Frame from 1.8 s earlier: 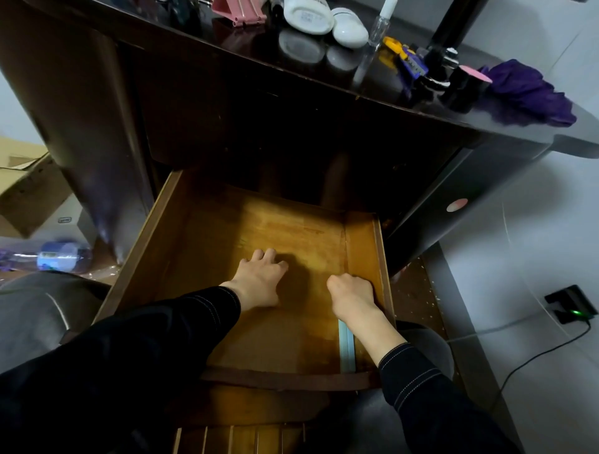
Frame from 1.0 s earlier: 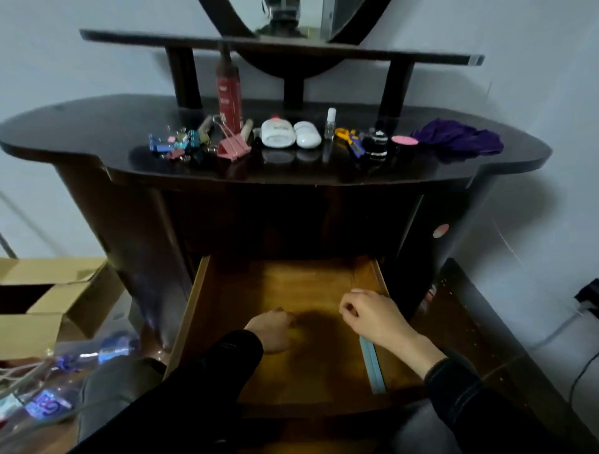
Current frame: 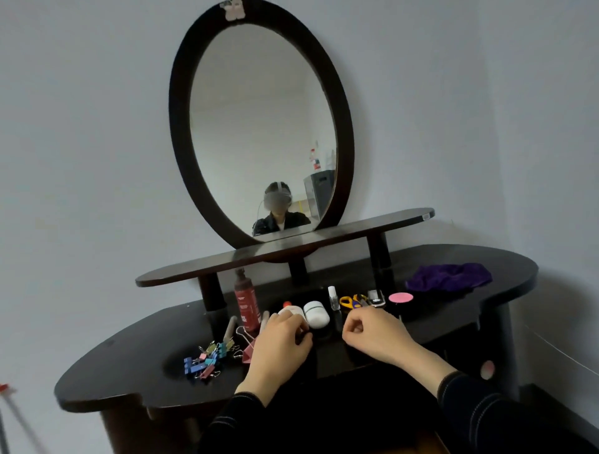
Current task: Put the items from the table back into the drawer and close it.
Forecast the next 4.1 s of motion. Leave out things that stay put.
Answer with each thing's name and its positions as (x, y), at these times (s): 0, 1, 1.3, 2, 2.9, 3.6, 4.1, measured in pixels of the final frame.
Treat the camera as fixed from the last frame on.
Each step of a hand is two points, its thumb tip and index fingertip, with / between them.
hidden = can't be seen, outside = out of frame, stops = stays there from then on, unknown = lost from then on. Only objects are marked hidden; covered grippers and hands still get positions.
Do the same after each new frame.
dark red spray bottle: (246, 301) (242, 277) (259, 307) (257, 317) (267, 319) (267, 438) outside
white bottle with red cap: (291, 312) (291, 312) (291, 312) (287, 311) (307, 297) (337, 351) outside
small white bottle: (316, 315) (316, 315) (316, 315) hidden hidden (358, 400) outside
left hand: (310, 332)/(305, 330) (254, 278)/(243, 267) (271, 292)/(259, 290) (259, 295)/(251, 296) (277, 299)/(269, 300) (283, 396)/(281, 403) outside
right hand: (346, 332)/(348, 336) (332, 323)/(337, 326) (326, 323)/(330, 321) (272, 315)/(302, 303) (297, 306)/(315, 299) (333, 373)/(329, 351) outside

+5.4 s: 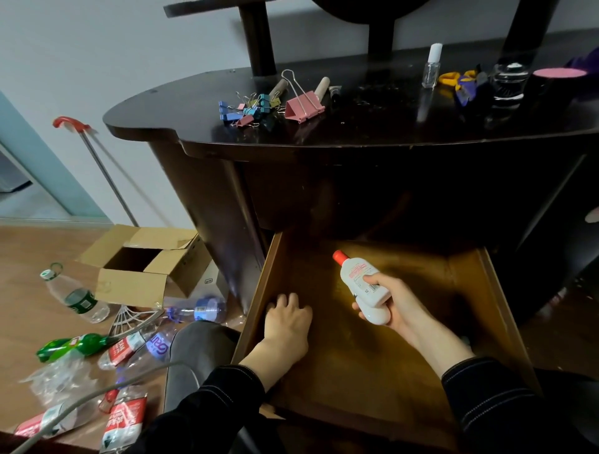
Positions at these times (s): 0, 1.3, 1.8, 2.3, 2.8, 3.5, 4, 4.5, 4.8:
white bottle with red cap: (362, 279) (352, 328) (332, 348) (296, 348) (292, 337) (312, 345) (309, 372) (309, 343) (301, 362)
small white bottle: (374, 311) (278, 276) (257, 274) stops
left hand: (295, 331)/(302, 312) (294, 283)/(285, 272) (273, 273)/(266, 265) stops
right hand: (361, 280)/(358, 280) (343, 349)/(344, 328) (318, 365)/(325, 346) (276, 348)/(290, 342) (276, 340)/(278, 325) (300, 327)/(314, 326) (299, 371)/(298, 352) (304, 333)/(316, 322) (299, 358)/(316, 339)

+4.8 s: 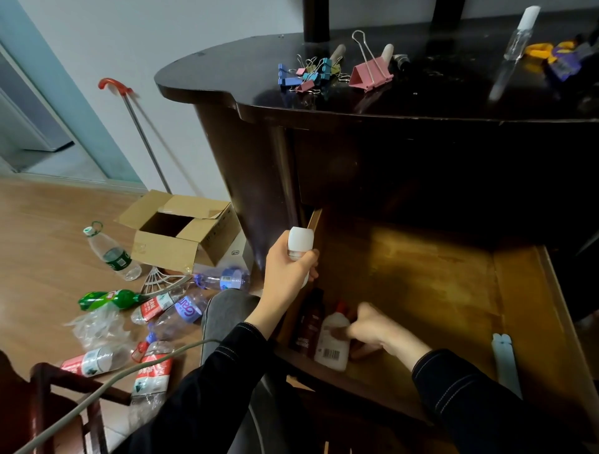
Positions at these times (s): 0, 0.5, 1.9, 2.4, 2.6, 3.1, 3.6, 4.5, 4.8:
small white bottle: (300, 247) (301, 247) (310, 260) (341, 268) (348, 268) (371, 291) (368, 341) (361, 359) (361, 359)
left hand: (315, 250)/(308, 242) (316, 250)/(309, 242) (312, 258)/(309, 239) (353, 275)/(338, 247) (337, 271)/(332, 240) (339, 270)/(337, 261) (335, 270)/(336, 269) stops
right hand: (331, 335)/(347, 319) (324, 316)/(337, 283) (344, 286)/(342, 273) (352, 267)/(348, 250) (363, 269)/(356, 258) (361, 293)/(368, 272) (366, 330)/(378, 306) (363, 356)/(367, 326) (360, 346)/(365, 322)

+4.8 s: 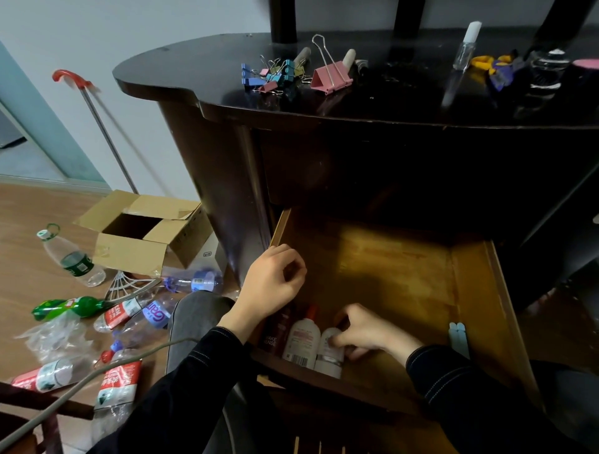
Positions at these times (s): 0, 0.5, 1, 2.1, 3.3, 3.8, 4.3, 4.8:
orange and blue scissors: (496, 70) (496, 70) (496, 70) (486, 50) (550, 135) (473, 255) (432, 295) (425, 295)
black and white stapler: (548, 69) (548, 69) (548, 69) (540, 61) (477, 223) (411, 304) (371, 302) hidden
left hand: (302, 270)/(304, 270) (345, 218)/(355, 217) (469, 75)/(467, 67) (478, 52)/(460, 51) (517, 188)/(498, 219) (446, 293)/(429, 299) (379, 314)/(393, 291) (430, 332)/(402, 335)
right hand: (329, 341)/(334, 318) (421, 205)/(408, 202) (566, 65)/(568, 51) (527, 62)/(553, 55) (578, 193)/(556, 187) (499, 235)/(485, 242) (428, 265)/(429, 266) (425, 269)/(425, 273)

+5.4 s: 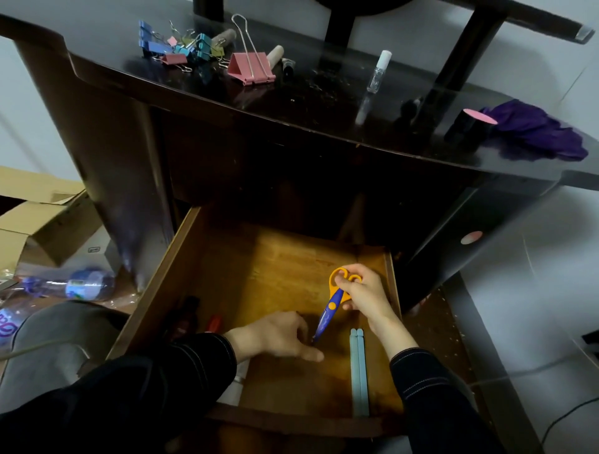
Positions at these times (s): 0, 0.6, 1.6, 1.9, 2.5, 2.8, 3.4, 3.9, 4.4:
orange and blue scissors: (334, 302) (336, 320) (336, 326) (339, 328) (341, 330) (343, 331) (342, 332) stops
left hand: (322, 354)/(299, 348) (296, 331)/(294, 333) (295, 329)/(295, 332) (294, 328)/(294, 332) (290, 328)/(294, 334) stops
right hand: (337, 277)/(337, 273) (331, 287)/(335, 295) (329, 327)/(344, 302) (330, 328)/(340, 306) (338, 327)/(343, 304) (340, 295)/(345, 285) (337, 334)/(338, 312) (340, 339)/(341, 317) (343, 341)/(338, 315)

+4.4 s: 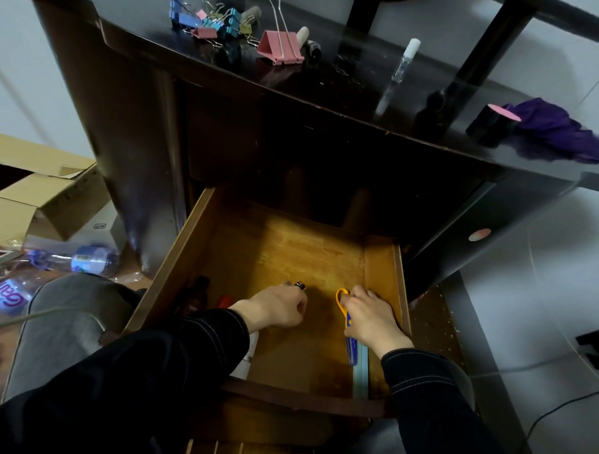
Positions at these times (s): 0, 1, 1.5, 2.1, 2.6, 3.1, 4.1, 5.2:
orange and blue scissors: (348, 323) (360, 326) (360, 326) (360, 326) (360, 326) (360, 326) (360, 326) hidden
black and white stapler: (299, 288) (317, 302) (321, 303) (334, 369) (336, 369) (337, 369) (339, 368) hidden
left hand: (295, 312)/(300, 317) (326, 315)/(333, 276) (318, 287)/(316, 279) (341, 358)/(337, 336) (338, 354)/(335, 337) (341, 360)/(335, 335) (340, 375)/(340, 327) (367, 24)/(363, 35)
right hand: (347, 328)/(344, 303) (334, 290)/(326, 271) (349, 286)/(349, 289) (367, 277)/(367, 281) (367, 277)/(366, 282) (367, 278)/(366, 282) (367, 279)/(366, 282) (415, 94)/(418, 89)

